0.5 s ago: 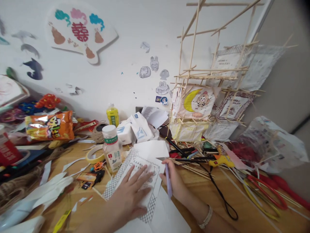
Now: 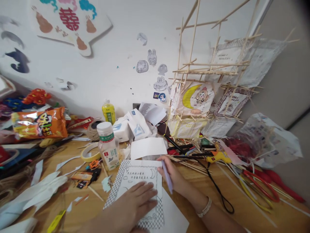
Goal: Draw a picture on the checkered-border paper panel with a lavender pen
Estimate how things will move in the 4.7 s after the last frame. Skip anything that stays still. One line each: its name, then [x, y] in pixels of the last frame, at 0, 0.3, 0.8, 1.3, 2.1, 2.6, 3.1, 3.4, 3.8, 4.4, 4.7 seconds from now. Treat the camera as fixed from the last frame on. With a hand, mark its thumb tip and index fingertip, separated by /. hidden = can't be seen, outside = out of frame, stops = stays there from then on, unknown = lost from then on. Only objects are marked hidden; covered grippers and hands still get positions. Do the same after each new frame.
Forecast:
lavender pen: [167, 176] [182, 168] [174, 171] [174, 176] [172, 177] [172, 178] [173, 176] [173, 175] [174, 174] [173, 179] [173, 179]
left hand: outside/[163, 205] [153, 227]/[162, 199] [151, 230]/[159, 200] [151, 232]/[160, 200] [152, 231]/[161, 199] [152, 232]/[161, 199] [153, 232]/[162, 199] [152, 232]/[161, 199] outside/[160, 202] outside/[161, 200] outside/[161, 200]
right hand: [160, 167]/[158, 161] [167, 167]/[164, 169] [160, 173]/[167, 178] [161, 178]/[168, 186] [160, 179]/[166, 186] [160, 179]/[166, 186] [161, 179]/[167, 185] [162, 180]/[168, 185] [161, 177]/[168, 184] [160, 180]/[166, 187] [160, 181]/[166, 187]

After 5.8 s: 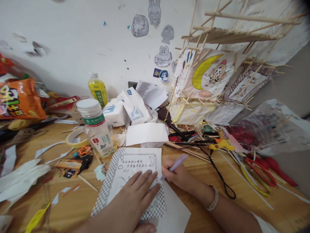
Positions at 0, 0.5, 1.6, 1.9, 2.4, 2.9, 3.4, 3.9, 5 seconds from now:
left hand: [156, 232]/[161, 188] [156, 232]/[161, 188] outside/[161, 188] stops

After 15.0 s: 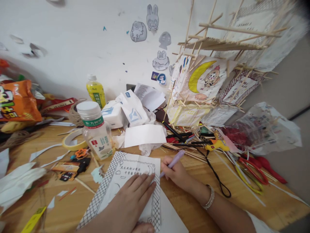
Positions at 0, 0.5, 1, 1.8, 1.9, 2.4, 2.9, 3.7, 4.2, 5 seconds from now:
lavender pen: [172, 163] [174, 163] [172, 163] [173, 162] [173, 162] [172, 162] [178, 160] [179, 172] [184, 172] [181, 180]
left hand: outside/[157, 187] outside/[157, 189] outside/[157, 189] [155, 232]/[157, 188] outside/[157, 188] outside/[157, 188] [155, 229]/[157, 186] [152, 225]/[159, 202] [159, 219]/[156, 198] [157, 220]/[157, 209]
right hand: [160, 165]/[166, 173] [161, 164]/[166, 173] [159, 165]/[165, 173] [160, 164]/[165, 172] [159, 164]/[164, 172] [160, 164]/[167, 172] [165, 157]/[169, 166] [161, 168]/[155, 163] [168, 168]/[167, 168] [161, 178]/[168, 188]

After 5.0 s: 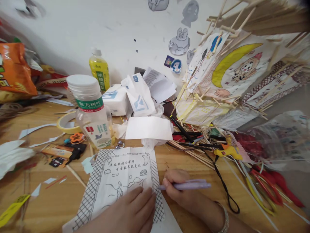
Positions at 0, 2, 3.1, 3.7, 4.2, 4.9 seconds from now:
lavender pen: [185, 186] [186, 190] [185, 188] [185, 191] [185, 185] [190, 181]
right hand: [163, 180]/[170, 192] [166, 176]/[173, 192] [165, 179]/[171, 193] [165, 179]/[169, 193] [168, 173]/[172, 188] [171, 171]/[174, 185]

